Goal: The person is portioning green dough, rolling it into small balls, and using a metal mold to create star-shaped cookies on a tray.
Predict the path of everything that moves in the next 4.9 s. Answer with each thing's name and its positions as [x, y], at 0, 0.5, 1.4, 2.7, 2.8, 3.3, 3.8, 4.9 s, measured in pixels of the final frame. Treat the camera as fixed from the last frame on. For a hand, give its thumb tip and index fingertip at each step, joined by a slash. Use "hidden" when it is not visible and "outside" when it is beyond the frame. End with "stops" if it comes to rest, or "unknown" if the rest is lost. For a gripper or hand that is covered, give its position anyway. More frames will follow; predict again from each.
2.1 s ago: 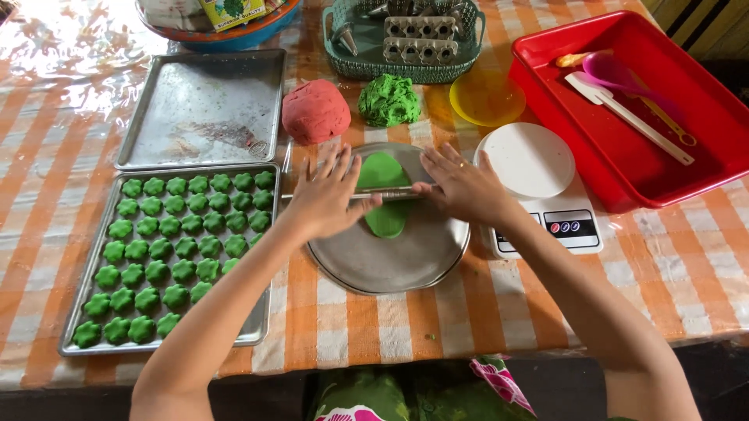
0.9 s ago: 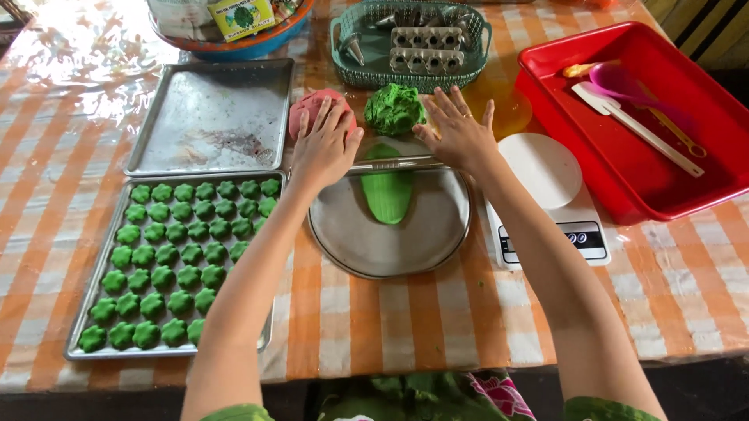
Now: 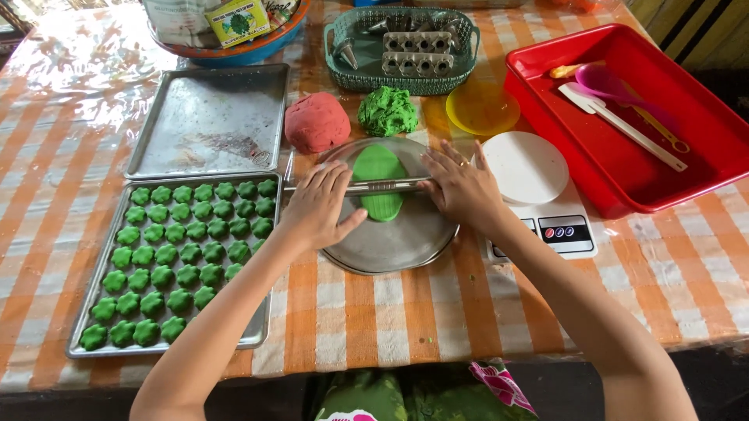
metal rolling pin: [378, 187] [381, 208] [371, 280] [372, 278] [373, 277] [372, 279] [373, 278] [571, 110]
flat oval sheet of green dough: [378, 182] [381, 183] [383, 183] [383, 180] [383, 177] [399, 112] [394, 202] [385, 199]
left hand: [366, 217]/[350, 177] [371, 274]/[351, 210] [381, 143]/[379, 145] [379, 147]/[387, 136] [379, 148]/[393, 137] [385, 127]/[406, 112] [423, 179]/[402, 150] [404, 202]/[399, 160]
right hand: [421, 181]/[422, 157] [439, 227]/[430, 190] [437, 260]/[429, 253] [438, 255]/[429, 251] [438, 256]/[429, 252] [437, 257]/[428, 250] [439, 257]/[431, 251] [600, 147]/[601, 157]

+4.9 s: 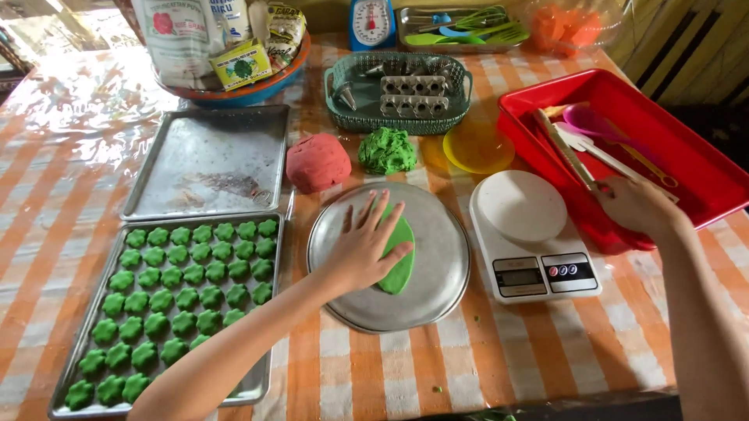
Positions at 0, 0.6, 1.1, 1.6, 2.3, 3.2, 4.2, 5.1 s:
metal rolling pin: [570, 156] [540, 138] stops
flat oval sheet of green dough: [397, 249] [376, 252] stops
metal cookie mold with black handle: [413, 106] [407, 104] [395, 84] [388, 231] [390, 235] [389, 236] [392, 251] [392, 250]
left hand: [411, 246]/[402, 202] [320, 353]/[332, 338] [294, 332]/[302, 305] [369, 220]/[367, 201] [385, 220]/[374, 196] [402, 173]/[402, 159] [404, 191]/[431, 179] [402, 195]/[438, 185]
right hand: [597, 186]/[598, 195] [419, 97]/[423, 73] [408, 101]/[408, 99] [400, 228]/[400, 234] [406, 229]/[396, 238] [403, 218]/[391, 210] [438, 251]/[409, 232] [412, 238]/[410, 228]

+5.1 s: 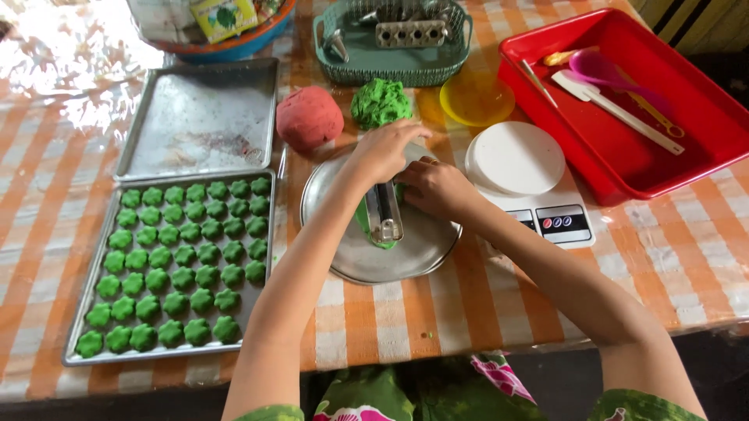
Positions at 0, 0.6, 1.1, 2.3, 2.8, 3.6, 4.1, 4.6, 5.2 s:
small scrap of green dough: hidden hidden hidden [406, 190] [414, 191] [425, 188] [433, 226] [420, 205] [419, 205]
left hand: [393, 149]/[430, 138] [387, 147]/[427, 116] [391, 146]/[429, 116] [395, 145]/[429, 119] [394, 142]/[429, 119] [398, 145]/[430, 128] stops
right hand: [405, 193]/[403, 183] [404, 218]/[394, 177] [399, 209]/[399, 173] [406, 205]/[398, 182] [429, 195]/[413, 188] [419, 198]/[418, 184] [424, 249]/[416, 247] [409, 217]/[402, 209] [412, 222]/[407, 213]

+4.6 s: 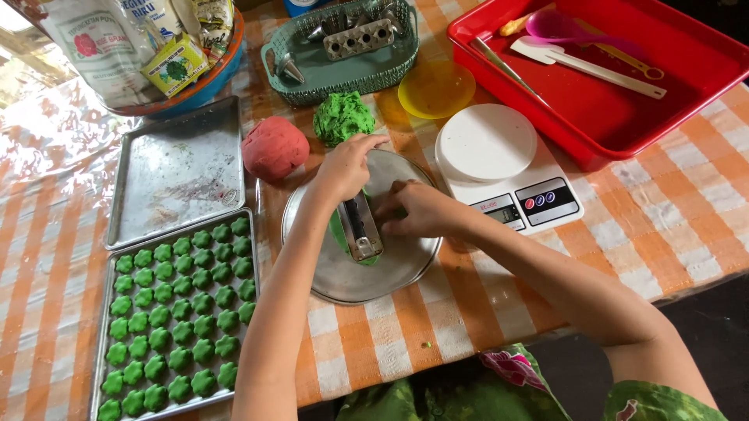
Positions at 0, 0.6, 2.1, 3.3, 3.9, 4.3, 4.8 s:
flat oval sheet of green dough: [338, 229] [338, 229] [338, 229] [338, 229] [337, 219] [327, 215] [315, 267]
metal cookie mold with black handle: [357, 220] [357, 220] [357, 220] [353, 205] stops
small scrap of green dough: [394, 214] [395, 213] [342, 82] hidden hidden hidden hidden
left hand: [362, 159]/[387, 141] [361, 157]/[388, 140] [355, 167]/[390, 140] [326, 167]/[354, 138] [332, 193]/[339, 167] [317, 211]/[312, 209] [333, 247]/[334, 238]
right hand: [385, 229]/[378, 221] [390, 232]/[385, 223] [350, 86]/[346, 66] [364, 237]/[342, 221] stops

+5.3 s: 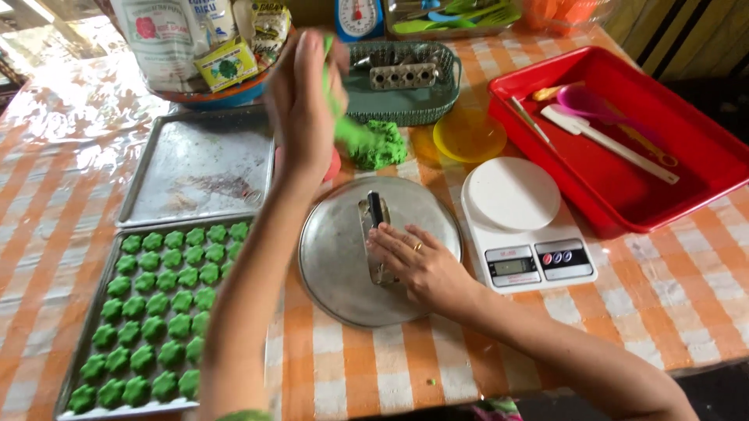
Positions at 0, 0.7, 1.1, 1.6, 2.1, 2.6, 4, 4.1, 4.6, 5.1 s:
metal cookie mold with black handle: [378, 234] [383, 253] [383, 251] [382, 252] [382, 252] [381, 252] [377, 235] [374, 235] [385, 187] [375, 252]
left hand: [310, 44]/[343, 71] [431, 189]/[437, 163] [431, 186]/[430, 147] [435, 192]/[432, 150] [432, 193]/[431, 155] [430, 192]/[427, 155] [415, 354]/[386, 294] [416, 353]/[386, 295] [408, 348]/[385, 296] [355, 304]/[324, 258]
right hand: [417, 271]/[370, 245] [430, 262]/[398, 240] [404, 241]/[403, 212] [391, 205]/[399, 190] [389, 240]/[392, 224] [397, 227]/[402, 223] [381, 250]/[355, 238] [377, 245]/[355, 237] [381, 175]/[366, 160] [375, 250]/[365, 245]

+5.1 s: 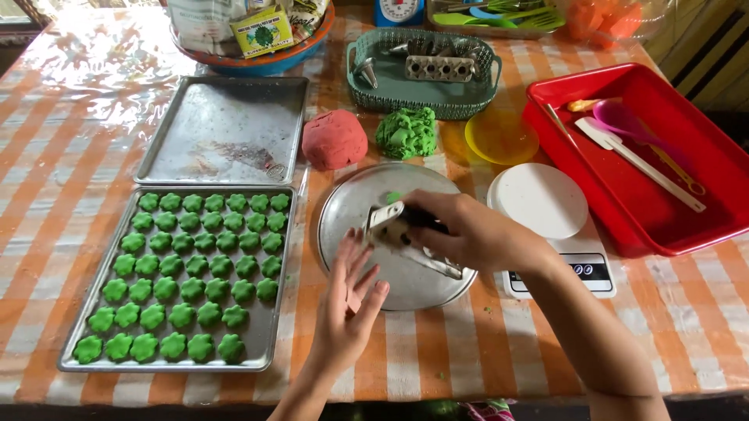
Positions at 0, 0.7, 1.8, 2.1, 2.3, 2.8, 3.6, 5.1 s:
metal cookie mold with black handle: [410, 236] [397, 247] [414, 252] [409, 253] [405, 254] [407, 256] [403, 256] [426, 239]
left hand: [382, 285]/[352, 236] [382, 284]/[366, 235] [398, 279]/[394, 250] [392, 277]/[387, 254] [386, 275]/[378, 252] [390, 281]/[384, 260] [388, 280]/[382, 258] [385, 273]/[378, 232]
right hand: [410, 234]/[400, 228] [403, 256]/[382, 227] [413, 250]/[404, 250] [406, 250]/[397, 244] [400, 253]/[398, 246] [405, 256]/[390, 243] [410, 252]/[385, 246] [424, 234]/[415, 236]

